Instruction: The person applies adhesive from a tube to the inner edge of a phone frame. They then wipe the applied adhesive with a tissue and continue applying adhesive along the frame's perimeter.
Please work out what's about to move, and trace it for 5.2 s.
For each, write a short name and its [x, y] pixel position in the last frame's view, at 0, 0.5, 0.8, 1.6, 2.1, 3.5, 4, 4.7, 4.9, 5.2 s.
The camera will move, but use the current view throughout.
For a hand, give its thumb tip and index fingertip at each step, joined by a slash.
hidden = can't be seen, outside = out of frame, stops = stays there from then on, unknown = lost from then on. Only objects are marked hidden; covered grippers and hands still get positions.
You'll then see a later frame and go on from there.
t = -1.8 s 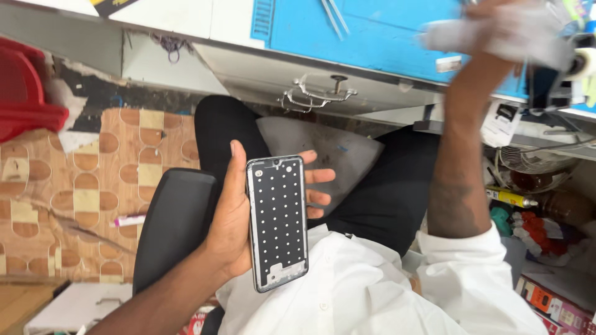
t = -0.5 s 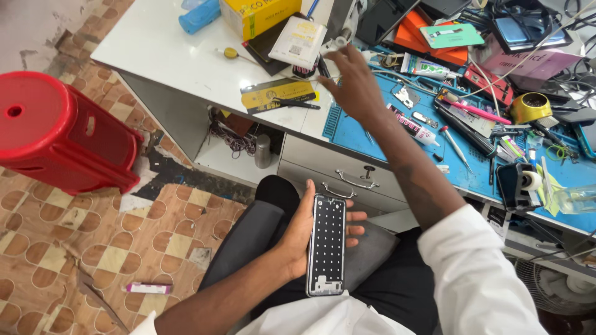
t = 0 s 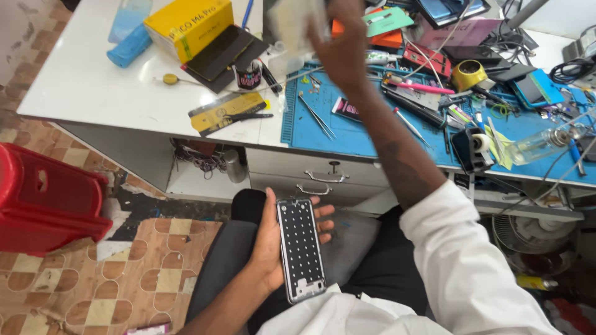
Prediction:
black dotted phone frame: [301, 249] [305, 252] [309, 255] [311, 255] [312, 254] [312, 255] [311, 255] [312, 255] [313, 254] [308, 255]
folded white tissue with yellow print: [294, 26] [396, 206] [346, 236] [338, 232] [343, 228] [346, 229] [346, 230] [345, 228] [348, 227] [383, 192]
left hand: [264, 190]/[317, 200] [267, 198]/[321, 200] [274, 202]/[326, 201] [287, 213]/[325, 199] [296, 219]/[327, 199] [292, 216]/[327, 200] [291, 215]/[327, 200] [294, 216]/[328, 200] [295, 217]/[328, 200] [285, 211]/[324, 200]
right hand: [311, 21]/[322, 16] [392, 202]/[400, 193] [356, 252]/[339, 226] [343, 249]/[330, 222] [350, 236]/[336, 216] [345, 230]/[339, 215] [347, 231]/[340, 215] [346, 230]/[338, 215] [348, 228]/[340, 211] [385, 191]/[388, 183]

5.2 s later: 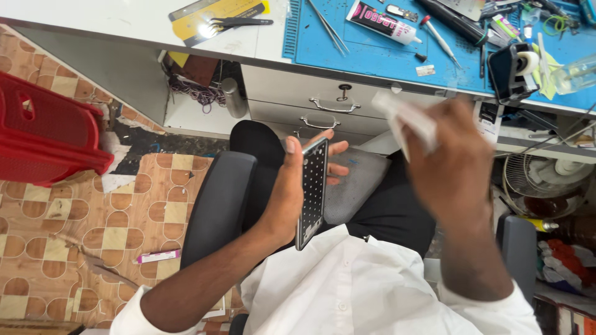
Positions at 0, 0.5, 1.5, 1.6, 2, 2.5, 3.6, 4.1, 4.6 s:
black dotted phone frame: [313, 193] [315, 194] [314, 178] [313, 178] [309, 175] [310, 174] [310, 175] [308, 177] [311, 183]
black, pink and white adhesive tube: [382, 23] [382, 23] outside outside [433, 67] [382, 145] [379, 143] [405, 114] [394, 122]
folded white tissue with yellow print: [407, 123] outside outside outside outside hidden hidden hidden hidden
left hand: [287, 140]/[333, 132] [274, 120]/[352, 133] [267, 114]/[344, 119] [266, 113]/[343, 119] [263, 116]/[330, 120] [268, 123]/[329, 123] [270, 126]/[329, 128] [265, 120]/[325, 131] [276, 131]/[326, 148]
right hand: [410, 121]/[415, 111] [402, 26]/[413, 7] [419, 7]/[422, 5] [417, 10]/[418, 12] [431, 83]/[434, 73] [363, 158]/[376, 137] [361, 154]/[373, 137] [404, 127]/[409, 113] [417, 128]/[401, 127]

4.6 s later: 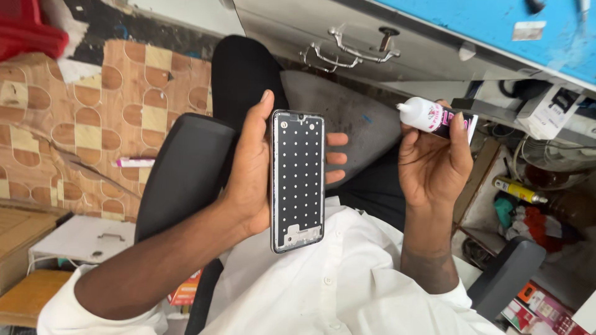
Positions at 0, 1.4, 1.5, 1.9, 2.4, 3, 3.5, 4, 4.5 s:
black dotted phone frame: [298, 181] [302, 163] [302, 163] [303, 163] [303, 162] [302, 162] [303, 165] stops
black, pink and white adhesive tube: [439, 120] [444, 125] [443, 125] [439, 125] [439, 126] [440, 127] [441, 130] [440, 129] [436, 134]
left hand: [260, 97]/[330, 131] [286, 94]/[336, 139] [287, 92]/[336, 138] [289, 91]/[335, 137] [289, 95]/[332, 138] [289, 96]/[331, 138] [288, 97]/[323, 109] [289, 101]/[313, 108] [289, 102]/[310, 107]
right hand: [462, 118]/[441, 109] [428, 124]/[466, 104] [426, 123]/[466, 103] [420, 122]/[455, 104] [418, 122]/[455, 106] [418, 124]/[458, 107] [419, 126]/[459, 110] [421, 125]/[462, 108] [417, 131]/[448, 110]

